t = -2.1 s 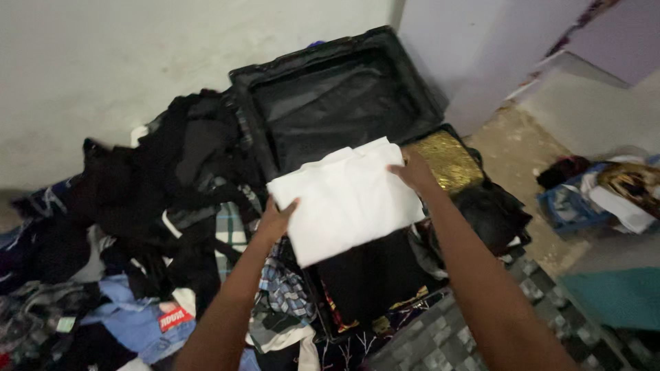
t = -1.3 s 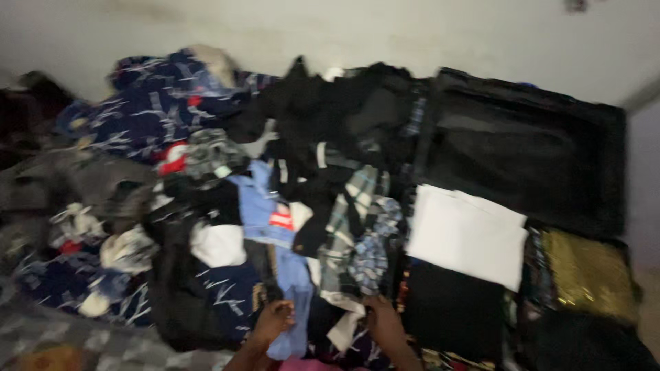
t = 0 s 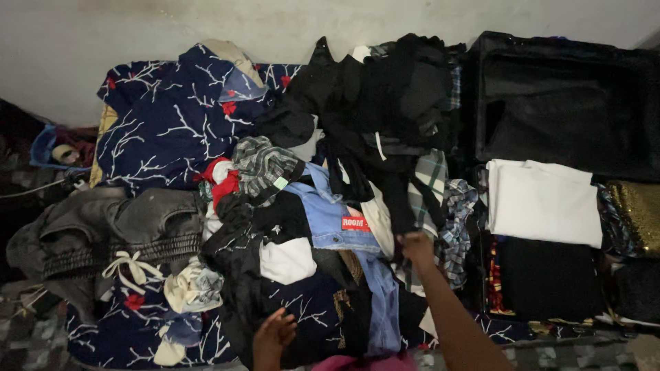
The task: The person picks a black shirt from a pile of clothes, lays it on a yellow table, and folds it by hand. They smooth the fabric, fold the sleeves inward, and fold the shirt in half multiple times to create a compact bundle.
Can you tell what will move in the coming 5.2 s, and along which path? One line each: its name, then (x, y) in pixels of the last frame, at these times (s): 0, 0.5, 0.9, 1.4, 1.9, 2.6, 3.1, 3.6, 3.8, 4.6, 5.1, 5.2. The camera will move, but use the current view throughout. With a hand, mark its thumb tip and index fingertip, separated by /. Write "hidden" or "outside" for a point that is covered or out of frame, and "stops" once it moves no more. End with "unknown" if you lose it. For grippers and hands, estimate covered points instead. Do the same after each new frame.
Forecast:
small black garment: (397, 211) (422, 219) (436, 223) (436, 223) (436, 223) hidden hidden hidden hidden hidden hidden hidden
black garment with metal eyelets: (332, 98) (332, 98) (332, 98) (338, 116) (375, 169) (445, 225) (494, 255) (490, 281) (480, 271) (454, 199) (449, 263) (438, 275)
left hand: (274, 312)/(284, 304) (278, 304)/(285, 298) (283, 315)/(288, 309) (273, 331)/(292, 310) (351, 211)/(377, 216) (496, 351)/(484, 357) (411, 287)/(426, 274) (447, 266)/(447, 266) (410, 264)/(424, 253) outside/(652, 230) (394, 295)/(388, 276) (362, 293)/(357, 294)
right hand: (392, 240)/(407, 237) (437, 205)/(447, 201) (358, 200)/(359, 192) (359, 181)/(358, 185) (402, 287)/(398, 283) (472, 225)/(455, 214) (540, 265)/(523, 237) (587, 277)/(577, 247) (606, 270)/(588, 252) (472, 279)/(503, 244) (604, 256)/(590, 242) (594, 272)/(574, 255)

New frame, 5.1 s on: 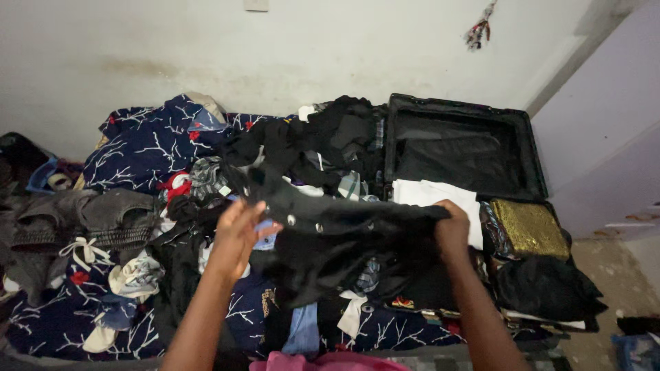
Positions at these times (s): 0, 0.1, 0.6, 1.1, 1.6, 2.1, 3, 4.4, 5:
black garment with metal eyelets: (345, 237) (342, 252) (361, 250) (365, 157) (363, 169) (363, 169) (363, 169) hidden hidden
black short-sleeved button shirt: (280, 146) (280, 146) (280, 146) (280, 146) (280, 146) (284, 156) (343, 245) hidden hidden
left hand: (259, 208)/(261, 201) (259, 234)/(260, 242) (247, 307)/(259, 298) (228, 298)/(238, 295) (221, 262)/(231, 262) (234, 259)/(249, 265) (291, 231)/(306, 221) outside outside
right hand: (438, 218)/(429, 209) (431, 229)/(417, 217) (402, 184)/(396, 183) (351, 175)/(350, 170) (287, 228)/(282, 223) (284, 206)/(284, 203) (434, 306)/(391, 283) unknown

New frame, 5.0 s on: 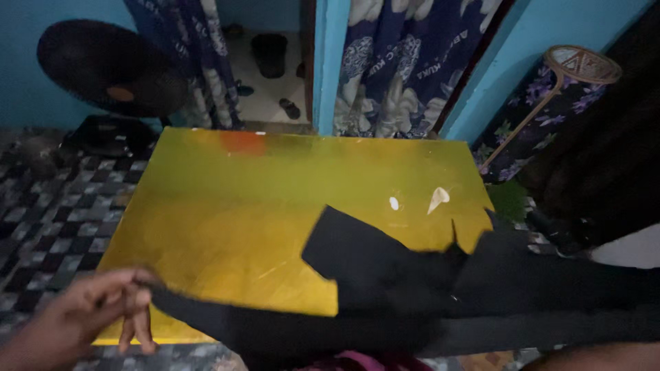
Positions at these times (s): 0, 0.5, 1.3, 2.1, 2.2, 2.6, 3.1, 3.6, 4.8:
black short-sleeved button shirt: (423, 299) (338, 173) (299, 225) (286, 228) (288, 228) (288, 226) (286, 227) (286, 231) (281, 233)
left hand: (151, 288)/(157, 291) (165, 72)/(168, 84) (121, 291)/(129, 277) (358, 245)/(356, 223) (356, 247)/(356, 225) (349, 256)/(346, 239) (367, 233)/(370, 231) (372, 239)/(374, 233) (360, 228)/(362, 226)
right hand: (572, 132)/(568, 133) (561, 73)/(555, 75) (429, 303)/(414, 296) (382, 246)/(389, 239) (381, 251)/(388, 244) (382, 250)/(386, 243) (377, 247)/(380, 238) (377, 247)/(381, 243) (368, 236)/(369, 232)

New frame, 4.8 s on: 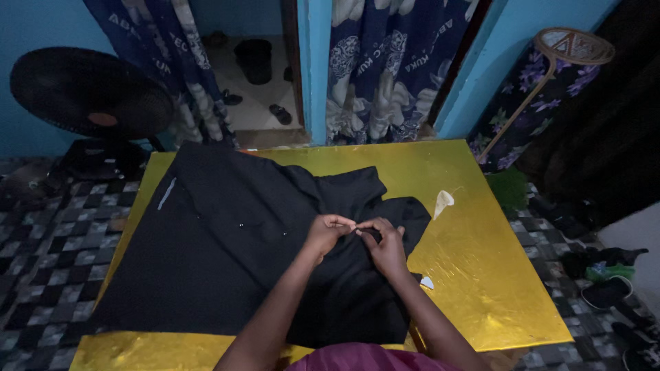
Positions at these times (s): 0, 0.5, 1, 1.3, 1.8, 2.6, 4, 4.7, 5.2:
black short-sleeved button shirt: (268, 244) (266, 245) (256, 255) (244, 270) (233, 278) (237, 290) (281, 289) (299, 268) (305, 259)
left hand: (351, 227)/(353, 224) (351, 233)/(352, 225) (336, 241)/(334, 231) (323, 256)/(323, 251) (310, 267)/(307, 259) (307, 280)/(291, 259) outside (381, 286)/(371, 280) (377, 296)/(367, 299)
right hand: (359, 234)/(361, 230) (356, 232)/(358, 227) (343, 239)/(345, 233) (328, 253)/(329, 249) (317, 261)/(316, 258) (313, 263)/(311, 258) (342, 225)/(340, 230) (330, 227)/(312, 216) (369, 243)/(336, 243)

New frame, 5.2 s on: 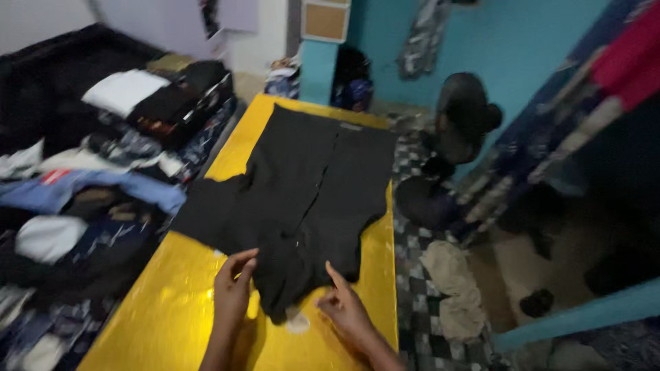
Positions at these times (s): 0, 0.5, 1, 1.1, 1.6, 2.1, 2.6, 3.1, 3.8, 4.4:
black short-sleeved button shirt: (301, 201) (301, 201) (255, 207) (261, 197) (274, 186) (271, 184) (270, 187) (276, 185) stops
left hand: (253, 262)/(256, 253) (190, 261)/(194, 252) (215, 264)/(201, 249) (212, 267)/(200, 248) (214, 268)/(210, 263) (221, 264)/(212, 266) (216, 264)/(212, 270) (226, 255)/(217, 262) (224, 252)/(224, 254) (239, 255)/(229, 252)
right hand: (319, 297)/(329, 262) (286, 346)/(279, 337) (279, 264)/(266, 265) (270, 250)/(258, 252) (232, 257)/(227, 254) (234, 262)/(226, 255) (234, 263)/(229, 255) (238, 258)/(234, 250) (238, 251)/(240, 246) (240, 248)/(237, 238)

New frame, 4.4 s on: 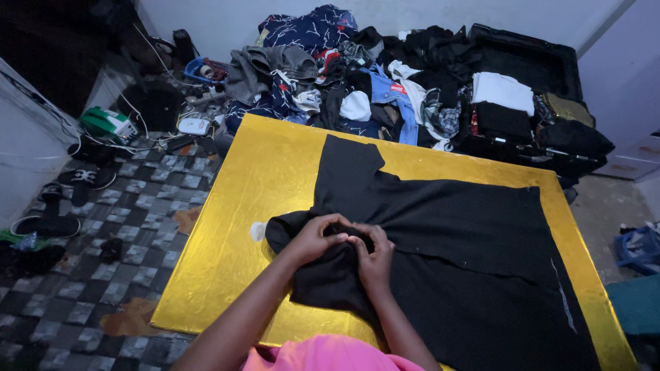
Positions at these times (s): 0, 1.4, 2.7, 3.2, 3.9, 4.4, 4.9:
black short-sleeved button shirt: (433, 250) (450, 258) (457, 257) (454, 255) (460, 257) stops
left hand: (347, 239)/(348, 230) (369, 230)/(361, 226) (352, 229)/(353, 220) (350, 228)/(343, 227) (355, 225)/(360, 231) (370, 223)/(366, 234) (375, 228)/(370, 239)
right hand: (351, 237)/(360, 230) (370, 242)/(378, 236) (387, 235)/(388, 231) (359, 248)/(363, 231) (367, 247)/(373, 240) (386, 258)/(403, 258) (391, 262)/(413, 263)

